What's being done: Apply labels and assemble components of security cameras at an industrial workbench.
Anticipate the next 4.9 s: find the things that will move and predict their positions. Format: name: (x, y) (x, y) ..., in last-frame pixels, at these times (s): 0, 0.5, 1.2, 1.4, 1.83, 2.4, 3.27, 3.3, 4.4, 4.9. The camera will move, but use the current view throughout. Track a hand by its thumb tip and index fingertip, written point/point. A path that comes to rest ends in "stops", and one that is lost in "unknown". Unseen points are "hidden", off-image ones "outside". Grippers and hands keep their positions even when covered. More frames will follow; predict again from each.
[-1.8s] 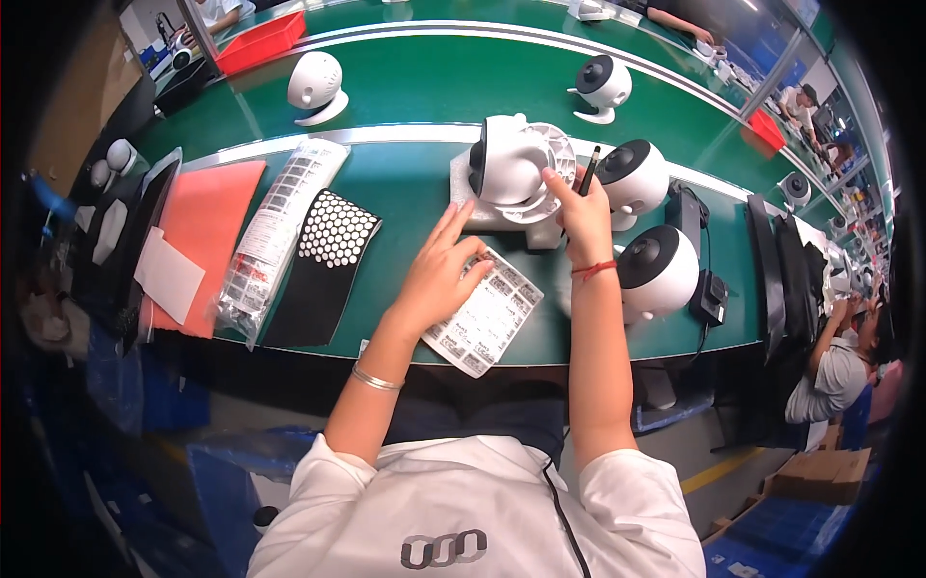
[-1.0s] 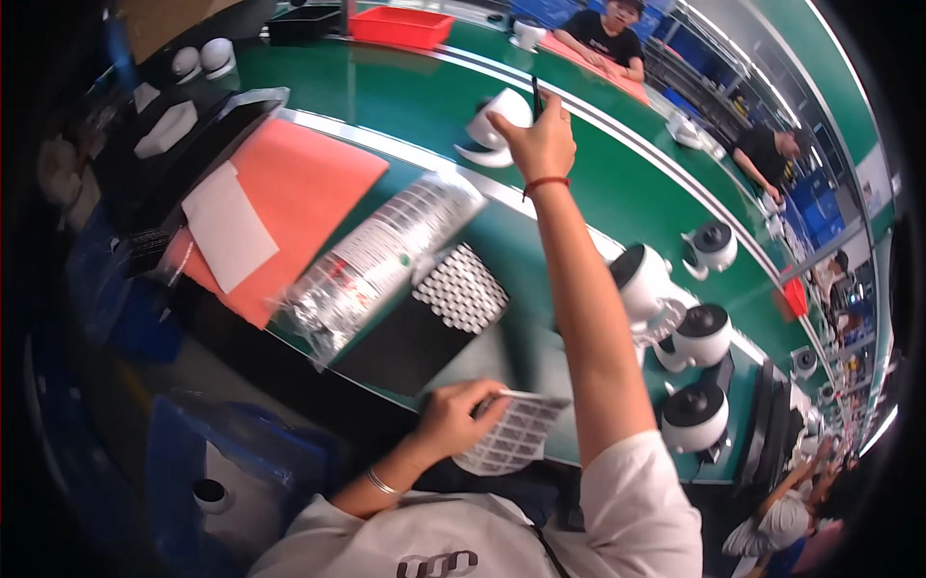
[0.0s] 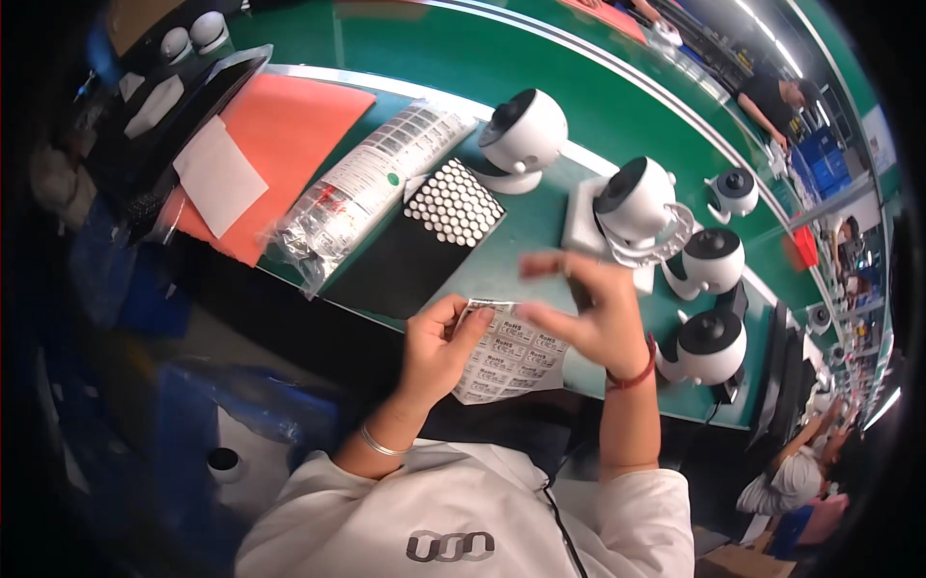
sheet of printed labels: (511, 351) (552, 405) (563, 379) (567, 377) (577, 379) (571, 388) (567, 374) (565, 375) (541, 314) (545, 313)
black tweezers: (576, 289) (622, 366) (676, 385) (663, 377) (666, 371) (662, 362) (682, 367) (678, 361) (642, 315) (632, 311)
small printed label: hidden hidden hidden hidden hidden (594, 359) (628, 327) (625, 307) (612, 254) (607, 255)
left hand: (488, 310)/(485, 323) (552, 377)/(555, 358) (556, 355)/(561, 334) (560, 352)/(563, 316) (572, 358)/(576, 316) (571, 371)/(568, 361) (559, 355)/(579, 325) (557, 353)/(575, 323) (584, 241)/(581, 238) (585, 245)/(581, 241)
right hand: (526, 299)/(538, 257) (581, 398)/(581, 367) (695, 371)/(659, 361) (645, 383)/(648, 360) (631, 378)/(642, 348) (645, 363)/(642, 350) (654, 362)/(667, 351) (653, 355)/(666, 344) (630, 312)/(634, 292) (623, 306)/(626, 287)

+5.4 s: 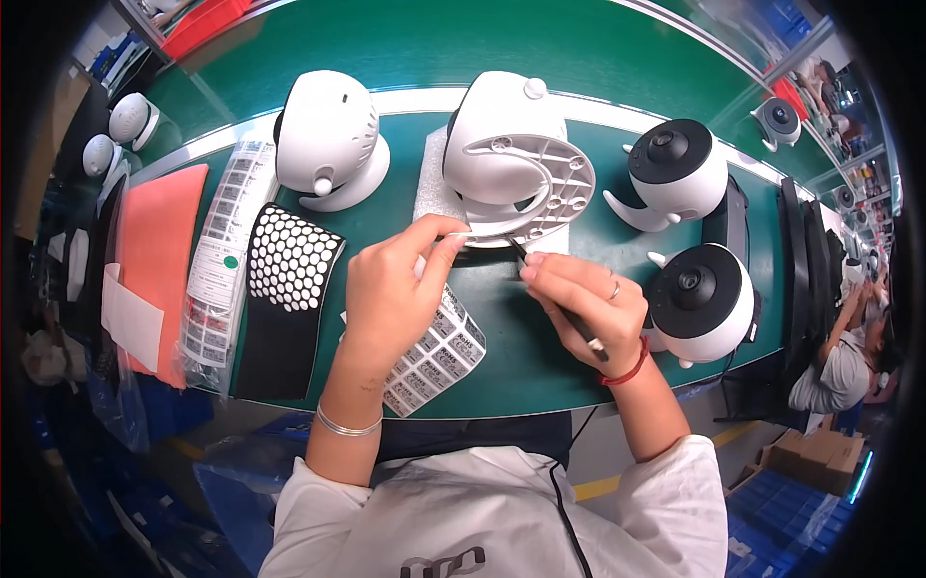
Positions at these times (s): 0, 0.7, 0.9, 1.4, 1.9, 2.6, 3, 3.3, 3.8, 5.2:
white dome security camera: (511, 150) (511, 150) (511, 150) (519, 102) (503, 9) (541, 5) stops
white dome security camera: (328, 136) (328, 136) (328, 136) (328, 136) (328, 136) (422, 44) (531, 140) (525, 158) stops
sheet of printed labels: (431, 353) (433, 351) (429, 346) (430, 338) (433, 334) (430, 342) (417, 368) (427, 388) (463, 409) (473, 416)
black tweezers: (558, 299) (540, 276) (744, 228) (549, 1) outside outside (581, 103) (689, 154) (553, 382) (557, 390)
left hand: (458, 240)/(457, 232) (462, 233)/(460, 230) (462, 233)/(459, 229) (495, 248)/(461, 193) (496, 249)/(468, 199) (476, 250)/(452, 202) (452, 279)/(433, 217) (415, 286)/(408, 265) (465, 393)/(460, 357) (486, 398)/(484, 383)
right hand: (543, 290)/(535, 269) (540, 284)/(539, 263) (696, 206)/(666, 186) (515, 65)/(525, 19) (500, 34)/outside (419, 22)/outside (539, 64)/(540, 79) (591, 138)/(607, 118) (490, 385)/(497, 374) (510, 401)/(517, 392)

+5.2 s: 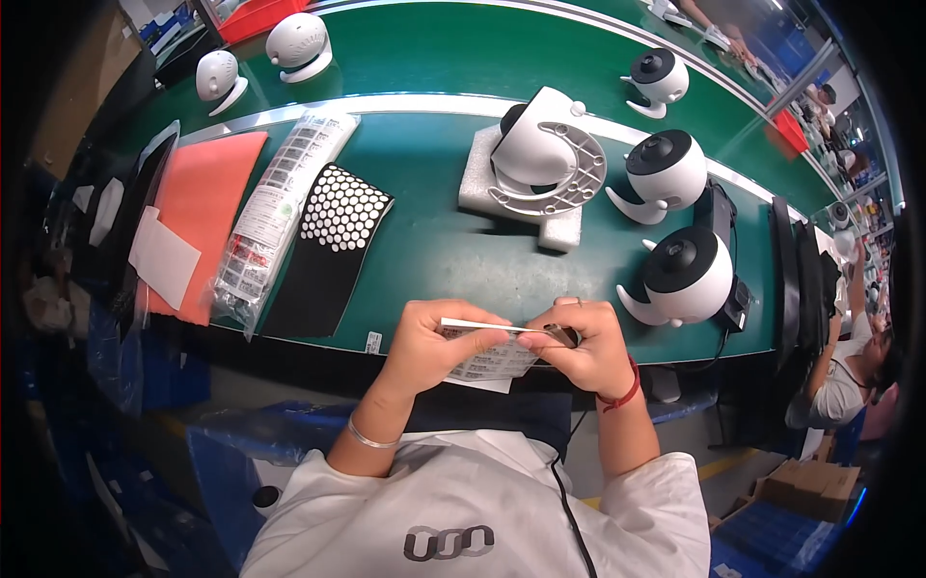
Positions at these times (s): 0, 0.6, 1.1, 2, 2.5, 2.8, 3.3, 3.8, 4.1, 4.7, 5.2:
sheet of printed labels: (489, 355) (490, 346) (499, 351) (502, 351) (507, 346) (497, 351) (477, 358) (477, 357) (475, 357) (481, 306) (472, 316)
black tweezers: (564, 335) (606, 321) (612, 336) (614, 340) (613, 312) (620, 304) (578, 274) (570, 263) (571, 261) (591, 244) (648, 243)
small printed label: hidden hidden hidden hidden (517, 324) (530, 302) (527, 214) (523, 213) (518, 212) (522, 215) hidden
left hand: (502, 337)/(501, 326) (494, 314)/(496, 298) (504, 326)/(503, 291) (505, 334)/(497, 324) (503, 333)/(497, 323) (500, 336)/(498, 324) (485, 325)/(479, 317) (481, 327)/(476, 319) (479, 327)/(474, 319) (489, 270)/(484, 180) (490, 283)/(465, 189)
right hand: (523, 343)/(530, 337) (570, 324)/(578, 300) (558, 341)/(574, 313) (560, 344)/(568, 324) (565, 325)/(560, 312) (575, 310)/(573, 297) (552, 255)/(549, 241) (546, 246)/(542, 230) (542, 243)/(541, 227) (554, 230)/(560, 217) (616, 211)/(606, 191)

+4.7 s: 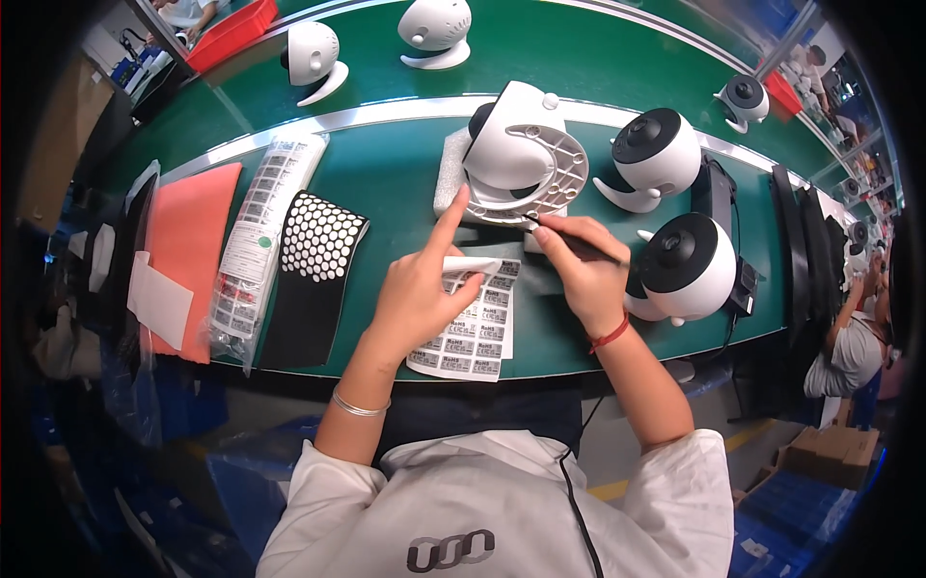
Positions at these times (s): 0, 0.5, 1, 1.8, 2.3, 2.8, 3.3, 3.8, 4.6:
white dome security camera: (521, 150) (521, 150) (499, 142) (592, 29) (567, 15) stops
white dome security camera: (435, 29) (435, 29) (435, 29) (435, 29) (506, 15) (495, 132) (509, 148) stops
white dome security camera: (313, 58) (313, 58) (313, 58) (313, 58) (313, 58) (313, 58) (313, 58) (343, 112) (341, 153)
sheet of printed labels: (469, 321) (461, 331) (468, 363) (467, 369) (472, 371) (471, 373) (472, 375) (472, 371) (460, 386)
black tweezers: (579, 244) (637, 245) (522, 68) hidden hidden hidden outside (508, 70) (549, 366)
left hand: (475, 281)/(456, 189) (477, 295)/(439, 201) (481, 330)/(464, 255) (479, 346)/(482, 295) (483, 340)/(483, 296) (484, 337)/(483, 294) (488, 340)/(486, 294) (482, 335)/(466, 318) (458, 350)/(436, 360)
right hand: (538, 234)/(543, 218) (599, 212)/(586, 191) (514, 121)/(528, 87) (612, 51)/(637, 12) (539, 45)/outside (565, 102)/(553, 85) (477, 37)/outside (383, 125)/(381, 49) (497, 359)/(504, 345)

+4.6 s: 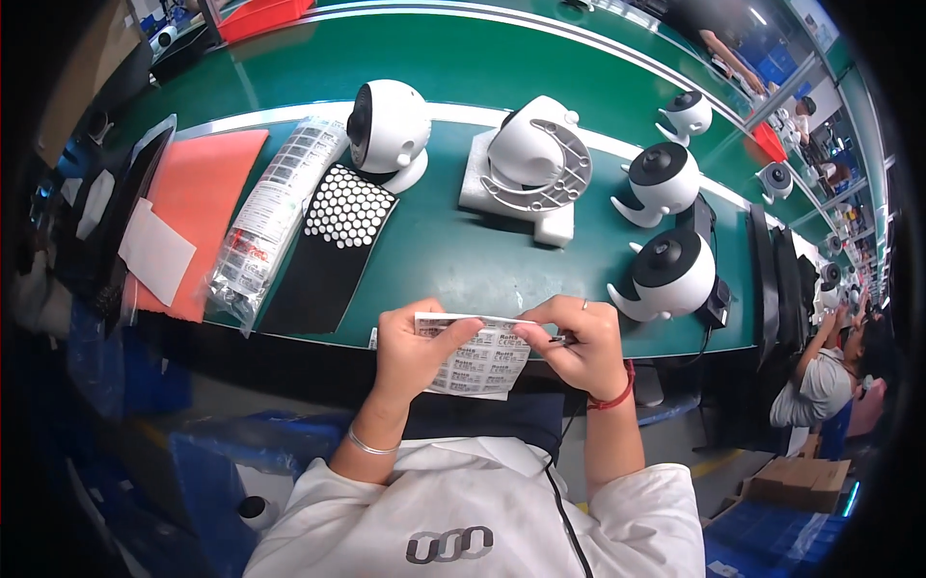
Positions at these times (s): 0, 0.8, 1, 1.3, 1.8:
sheet of printed labels: (476, 357) (483, 354) (483, 357) (480, 338) (477, 336)
black tweezers: (561, 340) (562, 326) (563, 326) (594, 300) (610, 318)
left hand: (476, 324)/(453, 333) (482, 325)/(475, 332) (482, 326)/(476, 329) (476, 313)/(471, 313) (480, 307)/(475, 297)
right hand: (514, 331)/(522, 319) (515, 332)/(519, 327) (515, 332)/(518, 326) (553, 288)/(541, 287) (576, 328)/(589, 302)

